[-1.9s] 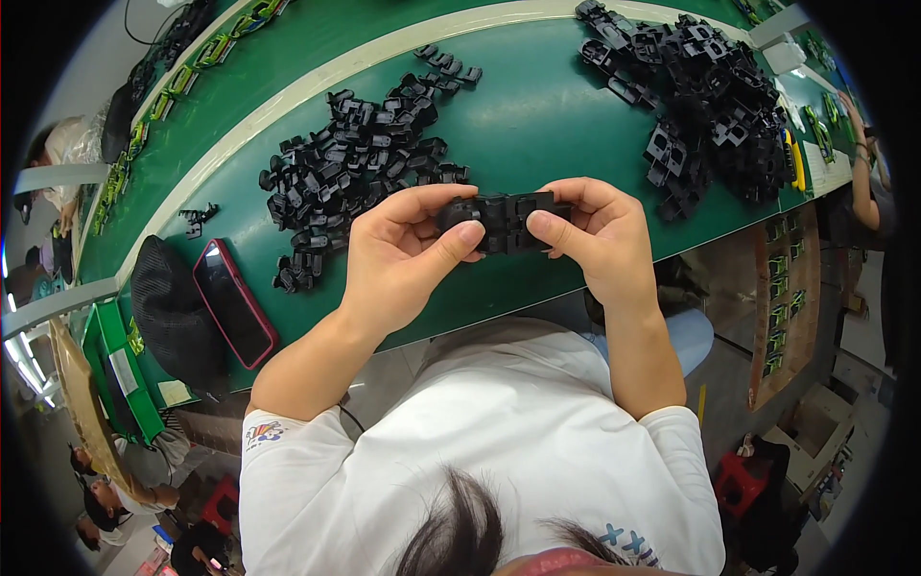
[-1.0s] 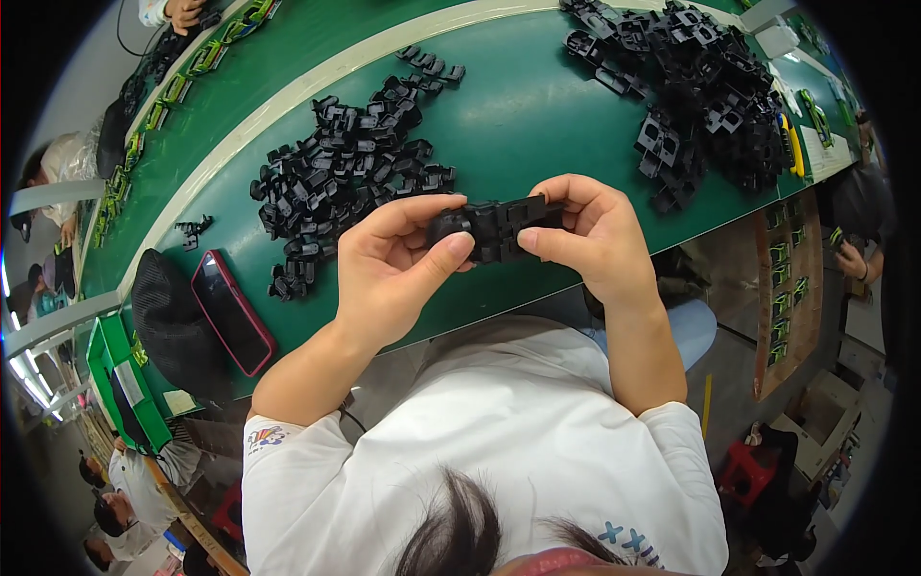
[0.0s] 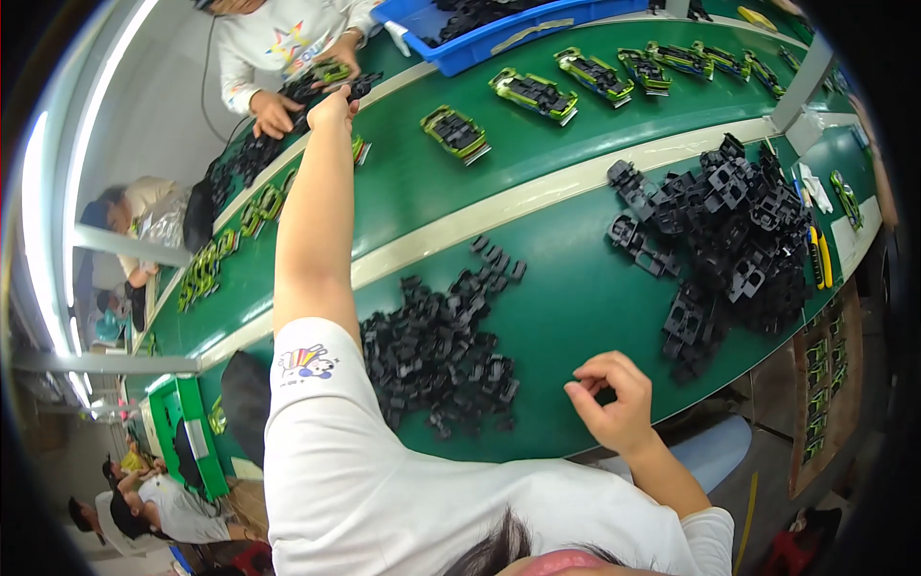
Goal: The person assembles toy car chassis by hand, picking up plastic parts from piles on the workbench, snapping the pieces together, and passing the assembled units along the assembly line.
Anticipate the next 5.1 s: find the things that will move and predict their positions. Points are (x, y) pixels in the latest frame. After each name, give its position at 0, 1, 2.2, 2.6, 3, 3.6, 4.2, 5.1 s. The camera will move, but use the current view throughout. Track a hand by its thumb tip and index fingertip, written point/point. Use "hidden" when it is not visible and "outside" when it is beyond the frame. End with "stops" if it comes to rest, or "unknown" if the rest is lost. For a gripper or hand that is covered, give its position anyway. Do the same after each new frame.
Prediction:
black toy car chassis: (640, 246) (593, 258) (451, 329) (478, 364) (493, 372) (506, 376) (506, 381) (326, 103)
small black seat piece: hidden hidden (528, 308) (506, 356) (505, 363) (515, 369) (515, 374) hidden
left hand: (352, 84)/(344, 90) (499, 352)/(493, 308) (423, 349)/(421, 320) (467, 370)/(459, 337) (477, 383)/(472, 348) (488, 387)/(486, 355) (485, 387)/(486, 358) (324, 96)/(326, 108)
right hand: (574, 386)/(584, 376) (605, 273)/(611, 270) (531, 315)/(531, 298) (518, 360)/(520, 342) (521, 360)/(534, 334) (526, 378)/(535, 346) (527, 380)/(532, 353) (558, 348)/(570, 342)

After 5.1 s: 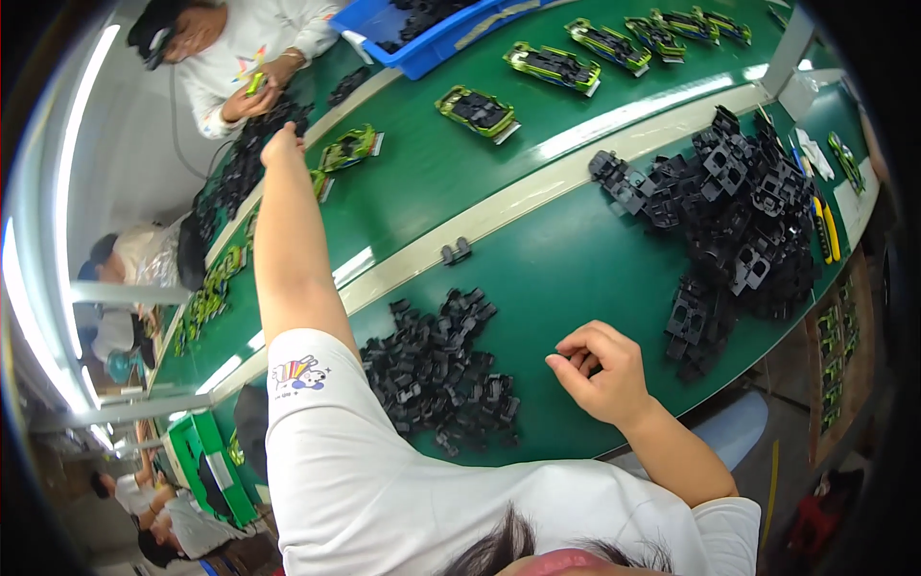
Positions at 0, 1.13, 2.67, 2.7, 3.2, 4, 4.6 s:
black toy car chassis: (688, 314) (628, 322) (509, 377) (509, 377) (517, 382) (528, 387) (534, 394)
small black seat piece: hidden hidden (525, 389) (525, 389) (545, 395) stops
left hand: (290, 120)/(293, 132) (526, 420)/(529, 406) (501, 403)/(472, 368) (500, 403)/(472, 368) (501, 402)/(476, 371) (513, 422)/(480, 392) (513, 421)/(489, 390)
right hand: (554, 360)/(566, 353) (623, 363)/(640, 328) (541, 403)/(529, 372) (541, 402)/(528, 376) (547, 395)/(544, 377) (541, 394)/(549, 367) (552, 409)/(547, 376)

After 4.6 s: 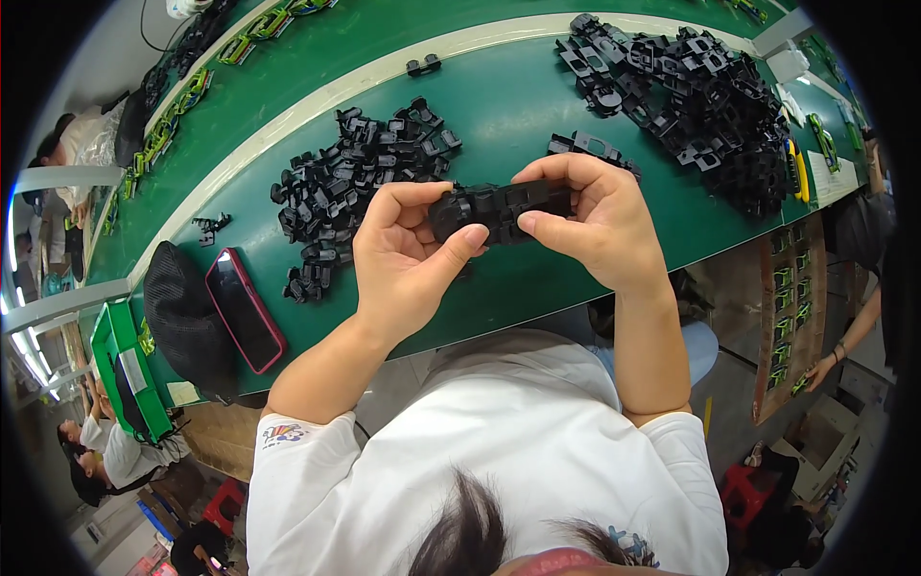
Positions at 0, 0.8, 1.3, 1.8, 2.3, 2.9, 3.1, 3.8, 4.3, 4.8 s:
black toy car chassis: (498, 212) (501, 196) (202, 44) (252, 19) hidden hidden hidden hidden hidden hidden
black toy car chassis: (593, 151) (593, 151) (593, 151) (593, 151) (593, 151) (376, 153) (358, 148) (460, 169) (474, 181) (476, 189)
small black seat piece: (423, 65) (423, 65) (423, 65) (423, 65) (423, 65) (423, 65) (418, 68) (482, 161) (493, 170) (490, 184)
left hand: (474, 231)/(446, 191) (455, 206)/(446, 174) (187, 55)/(195, 57) (241, 18)/(238, 23) outside (367, 147)/(386, 136) (346, 151)/(348, 142) (438, 190)/(431, 161) (456, 209)/(450, 169) (456, 215)/(447, 174)
right hand: (525, 219)/(519, 180) (529, 203)/(517, 168) (500, 239)/(510, 202) (507, 237)/(519, 217) (596, 193)/(615, 161) (454, 154)/(461, 118) (425, 77)/(416, 58) (489, 165)/(491, 155) (508, 159)/(520, 134) (500, 177)/(514, 146)

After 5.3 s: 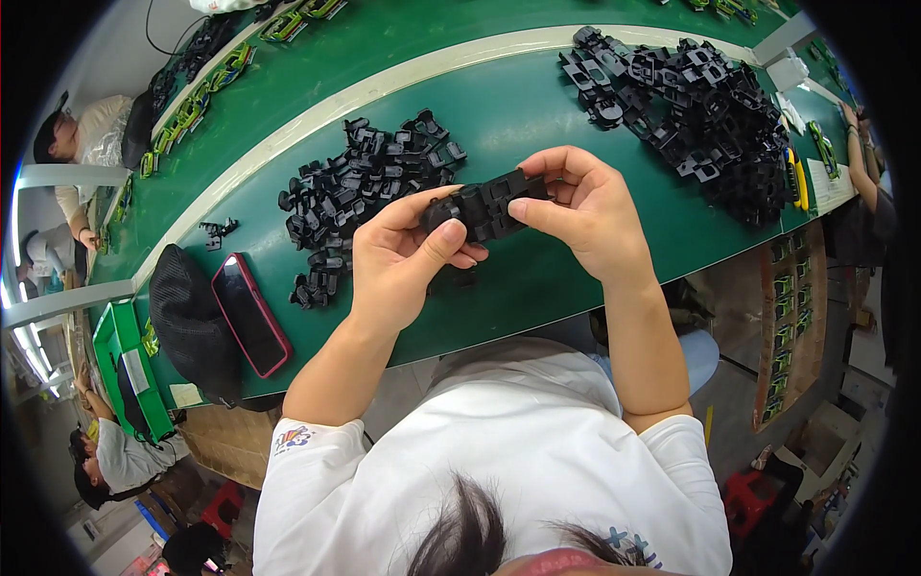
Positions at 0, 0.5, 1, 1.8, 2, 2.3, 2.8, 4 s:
black toy car chassis: (485, 206) (486, 200) outside hidden hidden hidden hidden hidden
black toy car chassis: (591, 89) (591, 89) (591, 89) (591, 89) (574, 72) (455, 139) (378, 167) (467, 199)
small black seat piece: hidden hidden hidden hidden hidden hidden (465, 228) (493, 204)
left hand: (459, 223)/(461, 190) (448, 208)/(451, 184) outside outside (441, 1)/outside (490, 205)/(432, 111) (344, 170)/(343, 155) (451, 228)/(441, 188)
right hand: (515, 204)/(523, 171) (526, 195)/(537, 158) (546, 183)/(562, 160) (568, 127)/(583, 118) (573, 92)/(586, 82) (451, 122)/(480, 118) (472, 239)/(479, 216) (507, 205)/(517, 198)

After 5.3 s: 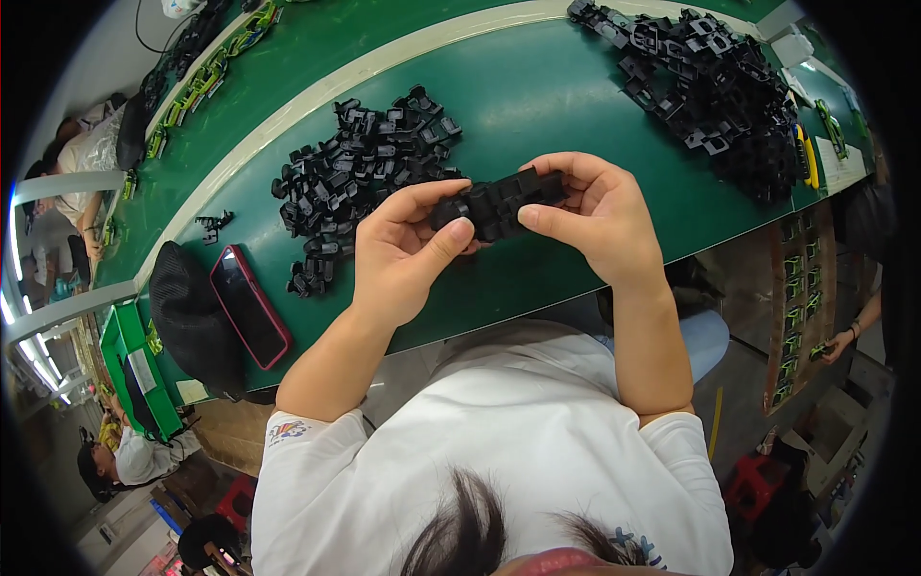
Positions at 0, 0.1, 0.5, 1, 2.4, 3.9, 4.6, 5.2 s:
black toy car chassis: (497, 202) (495, 203) (492, 203) (267, 15) hidden hidden hidden hidden
black toy car chassis: (599, 22) (599, 22) (599, 22) (599, 22) (452, 122) (484, 226) (502, 217) (508, 224)
small black seat piece: hidden hidden hidden hidden hidden (498, 236) (512, 219) (518, 225)
left hand: (465, 223)/(460, 184) (464, 225)/(460, 185) (462, 226)/(461, 184) (239, 29)/(250, 30) (427, 113)/(426, 92) (458, 209)/(476, 178) (474, 226)/(478, 182) (476, 220)/(480, 198)
right hand: (521, 209)/(525, 171) (522, 209)/(525, 172) (521, 205)/(523, 172) (553, 161)/(570, 125) (466, 140)/(468, 56) (537, 245)/(527, 229) (524, 225)/(526, 194) (532, 228)/(531, 202)

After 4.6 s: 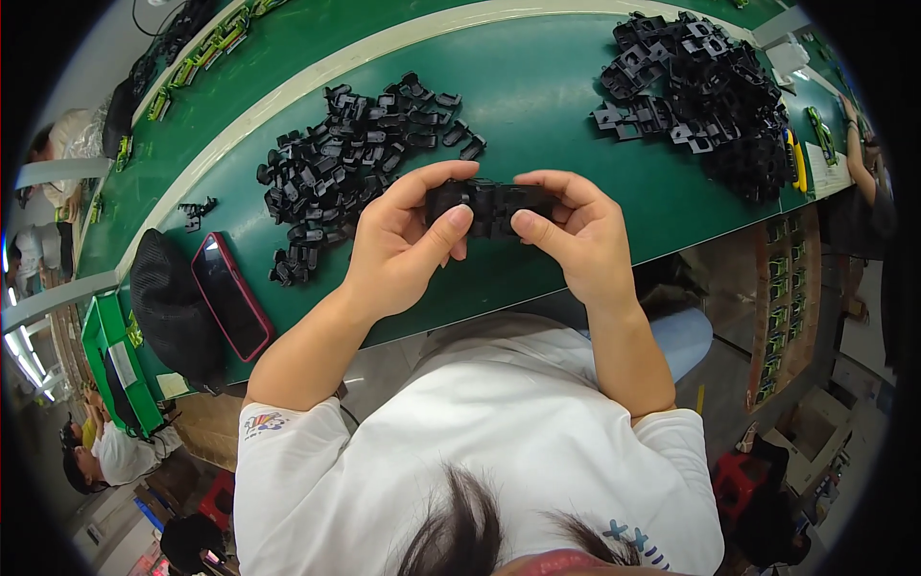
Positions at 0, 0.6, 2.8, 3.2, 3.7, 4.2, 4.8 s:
black toy car chassis: (632, 120) (632, 120) (624, 122) (552, 193) (413, 116) (506, 191) (512, 195)
small black seat piece: hidden hidden hidden hidden (463, 224) (539, 196) (529, 192)
left hand: (465, 215)/(470, 170) (467, 209)/(471, 188) (401, 73)/(415, 45) (486, 167)/(488, 135) (357, 115)/(376, 96) (480, 192)/(475, 156) (486, 205)/(483, 165)
right hand: (516, 216)/(518, 185) (523, 219)/(523, 193) (578, 152)/(598, 133) (620, 158)/(581, 162) (479, 246)/(474, 229) (541, 175)/(541, 169) (539, 185)/(549, 162)

